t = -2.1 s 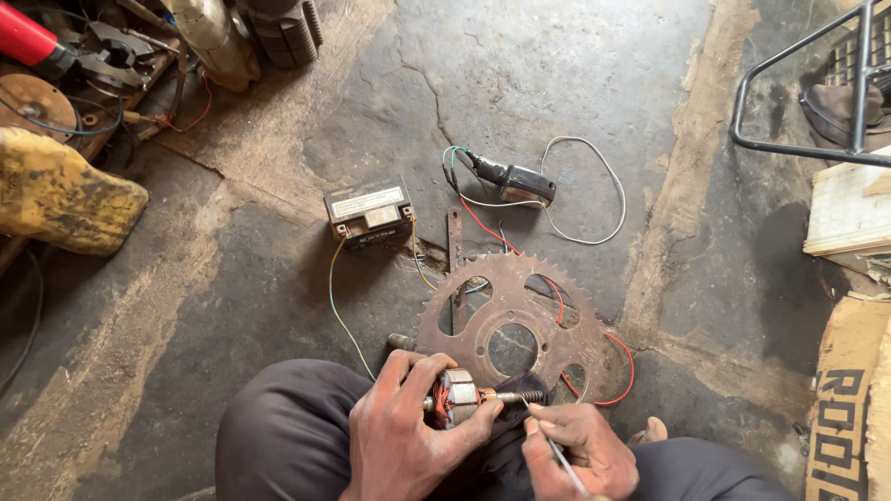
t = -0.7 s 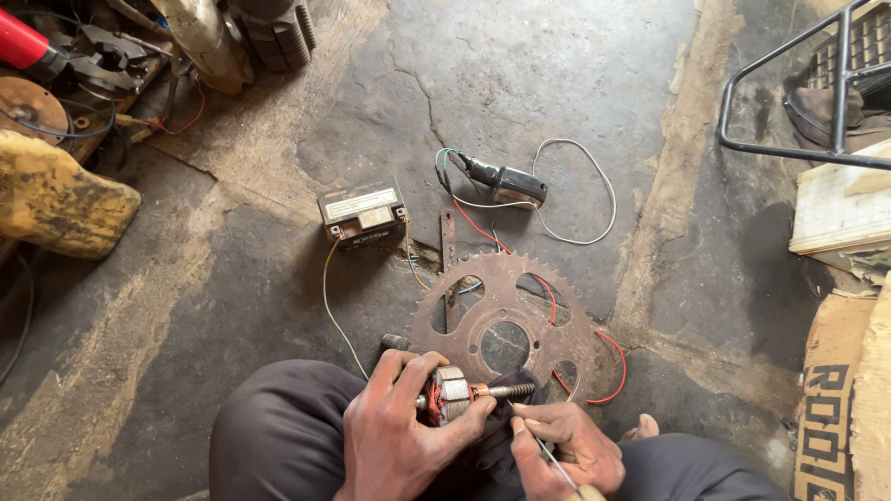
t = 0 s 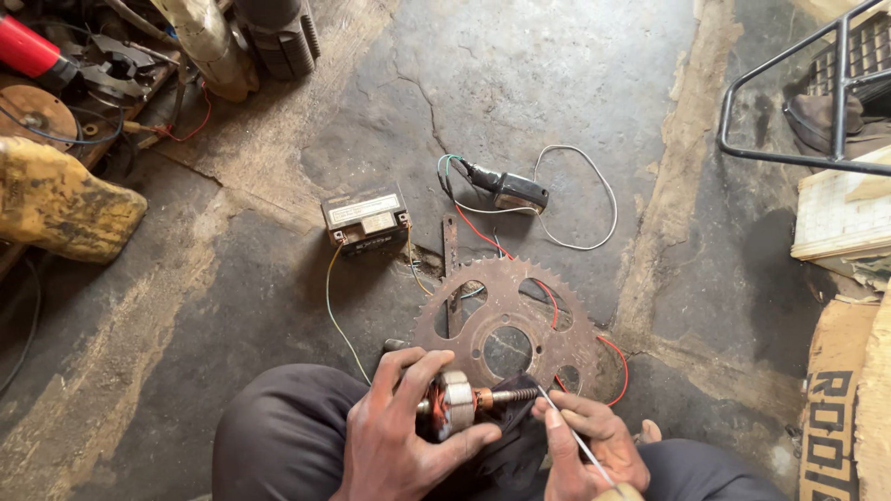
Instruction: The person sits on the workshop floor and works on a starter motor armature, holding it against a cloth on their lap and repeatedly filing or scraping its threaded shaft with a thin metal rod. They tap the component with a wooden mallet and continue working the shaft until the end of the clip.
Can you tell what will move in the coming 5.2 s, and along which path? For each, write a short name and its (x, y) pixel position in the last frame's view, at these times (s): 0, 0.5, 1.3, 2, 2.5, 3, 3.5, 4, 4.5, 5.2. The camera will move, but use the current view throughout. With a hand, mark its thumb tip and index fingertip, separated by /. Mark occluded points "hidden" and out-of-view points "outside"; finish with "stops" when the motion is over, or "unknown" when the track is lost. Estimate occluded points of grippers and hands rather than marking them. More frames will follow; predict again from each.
starter motor armature: (466, 401) (466, 397) (465, 397) (457, 397) (442, 393) (426, 409) (415, 415) (412, 412) (420, 414) (432, 398)
thin metal pick with wooden handle: (592, 458) (586, 465) (571, 473) (554, 467) (536, 466) (527, 483) (503, 489) (509, 488) (516, 491) (519, 483)
left hand: (496, 435)/(446, 357) (483, 418)/(445, 359) (484, 416)/(444, 359) (476, 410)/(436, 356) (459, 406)/(425, 357) (439, 420)/(408, 368) (432, 423)/(400, 374) (428, 424)/(397, 373) (431, 427)/(401, 374) (448, 405)/(418, 361)
right hand: (556, 412)/(563, 414) (534, 434)/(542, 435) (525, 429)/(538, 441) (517, 420)/(531, 429) (499, 422)/(512, 429) (493, 430)/(505, 439) (477, 449)/(492, 451) (478, 435)/(498, 450) (481, 434)/(499, 445) (488, 428)/(506, 437)

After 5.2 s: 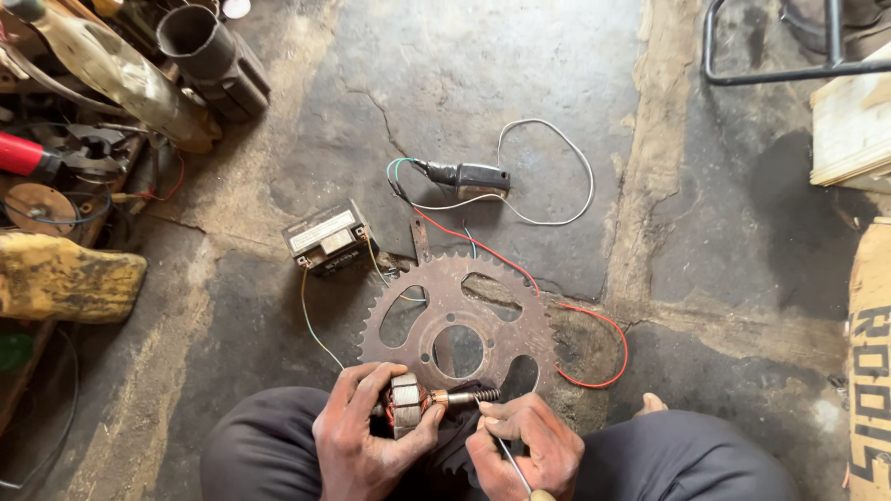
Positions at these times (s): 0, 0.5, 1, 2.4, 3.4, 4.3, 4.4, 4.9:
starter motor armature: (419, 401) (428, 395) (431, 391) (417, 420) (424, 414) (429, 406) stops
thin metal pick with wooden handle: (519, 473) (544, 468) (544, 461) (567, 477) (572, 485) (570, 483) stops
left hand: (438, 404)/(400, 367) (446, 394)/(406, 364) (447, 387)/(411, 360) (430, 413)/(399, 373) (438, 407)/(404, 377) (444, 396)/(412, 372) stops
right hand: (485, 422)/(501, 429) (501, 411)/(514, 423) (502, 413)/(513, 419) (494, 442)/(510, 436) (508, 441)/(521, 439) (506, 438)/(518, 430) stops

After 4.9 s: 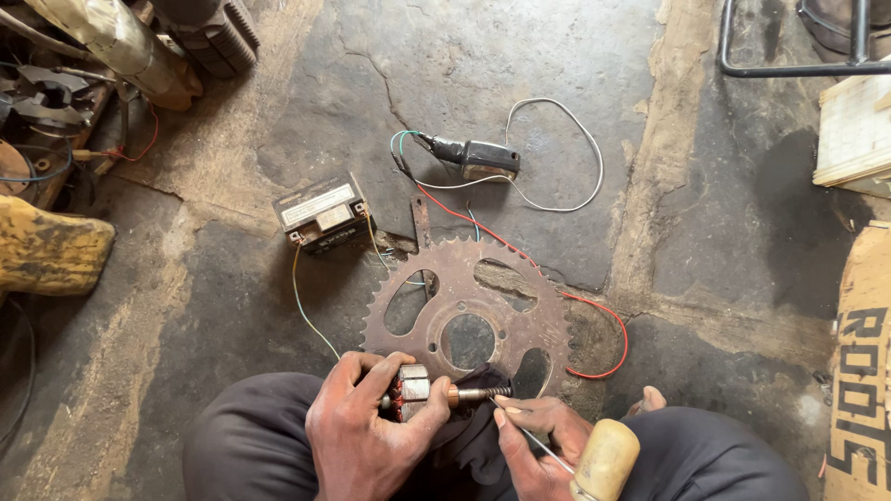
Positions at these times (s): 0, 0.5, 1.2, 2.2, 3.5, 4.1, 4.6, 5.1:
starter motor armature: (429, 394) (435, 395) (447, 401) (451, 387) (432, 424) (437, 420) (433, 410) (432, 407)
thin metal pick with wooden handle: (567, 466) (595, 459) (613, 452) (604, 450) (583, 475) (563, 480) (547, 476) (557, 474)
left hand: (442, 387)/(406, 358) (463, 434)/(419, 344) (472, 432)/(427, 365) (469, 398)/(422, 337) (451, 409)/(411, 392) (443, 401)/(415, 392) (440, 389)/(414, 383) (437, 386)/(413, 383)
right hand: (501, 420)/(513, 421) (523, 411)/(534, 408) (536, 413)/(553, 408) (535, 410)/(551, 407) (521, 440)/(542, 440) (521, 450)/(541, 445) (505, 442)/(530, 447) (512, 423)/(529, 433)

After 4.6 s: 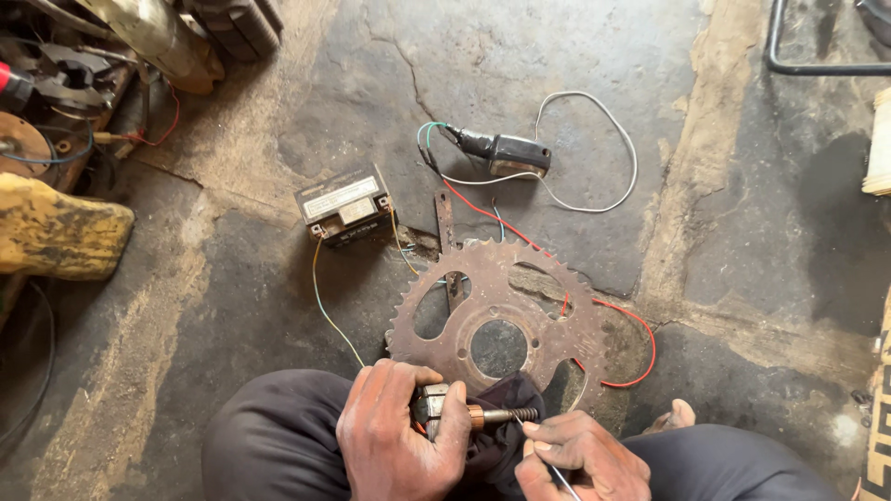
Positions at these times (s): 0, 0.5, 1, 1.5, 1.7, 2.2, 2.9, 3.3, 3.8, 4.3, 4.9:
starter motor armature: (454, 413) (452, 410) (454, 407) (458, 405) (463, 401) (470, 400) (474, 408) (474, 406) (476, 401) stops
thin metal pick with wooden handle: (567, 484) (578, 483) (585, 485) (599, 478) (610, 471) (636, 488) outside outside outside outside (635, 494)
left hand: (460, 391)/(434, 385) (458, 388)/(433, 385) (458, 382)/(434, 382) (466, 382)/(440, 380) (460, 386)/(429, 348) (497, 398)/(465, 364) (468, 373)/(452, 378) (475, 374)/(449, 377) (499, 413)/(463, 361) (518, 411)/(466, 370) (521, 411)/(467, 369)
right hand: (524, 447)/(549, 454) (532, 428)/(550, 440) (535, 426)/(549, 437) (544, 416)/(558, 433) (567, 421)/(582, 423) (559, 428)/(575, 432) (549, 437)/(571, 449) (540, 435)/(559, 446) (551, 439)/(571, 447) (541, 429)/(562, 440) (552, 424)/(566, 427)

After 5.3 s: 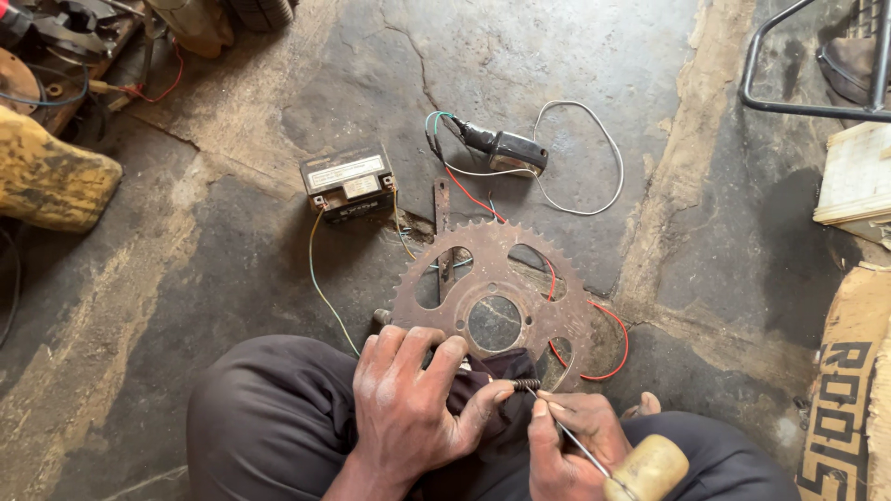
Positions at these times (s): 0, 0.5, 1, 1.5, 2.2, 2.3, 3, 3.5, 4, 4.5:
starter motor armature: (471, 377) (478, 379) (480, 385) (487, 384) (489, 381) (489, 381) (488, 382) (485, 381) stops
thin metal pick with wooden handle: (608, 473) (625, 461) (614, 458) (616, 463) (618, 455) (618, 453) (631, 462) (636, 406) (653, 404) (626, 423)
left hand: (509, 385)/(462, 341) (502, 411)/(461, 344) (505, 385)/(450, 347) (518, 374)/(449, 370) (513, 365)/(449, 366) (514, 364)/(450, 365) (514, 362)/(450, 367) (502, 411)/(468, 340) (520, 412)/(464, 344) (500, 376)/(445, 350)
right hand: (538, 404)/(550, 407) (554, 401)/(568, 403) (544, 404)/(555, 404) (542, 405)/(557, 408) (549, 400)/(561, 403) (547, 399)/(559, 402) (560, 402)/(576, 403) (563, 383)/(583, 377) (577, 386)/(594, 383) (546, 394)/(564, 393)

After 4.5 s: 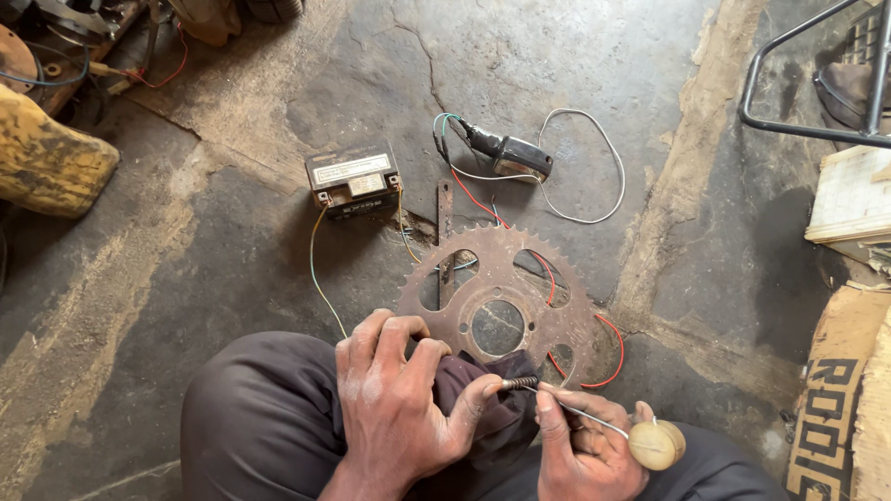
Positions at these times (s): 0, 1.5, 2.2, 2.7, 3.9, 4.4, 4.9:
thin metal pick with wooden handle: (620, 431) (608, 449) (602, 467) (596, 467) (592, 459) (593, 457) (586, 446)
dark cloth rag: (480, 399) (469, 401) stops
left hand: (498, 381)/(443, 353) (462, 416)/(449, 360) (469, 427)/(462, 378) (463, 426)/(456, 377) (458, 411)/(445, 352) (456, 413)/(447, 353) (453, 418)/(469, 346)
right hand: (541, 400)/(559, 400) (536, 403)/(555, 396) (524, 409)/(544, 414) (521, 414)/(541, 417) (521, 401)/(541, 403) (522, 402)/(541, 404) (515, 400)/(532, 400)

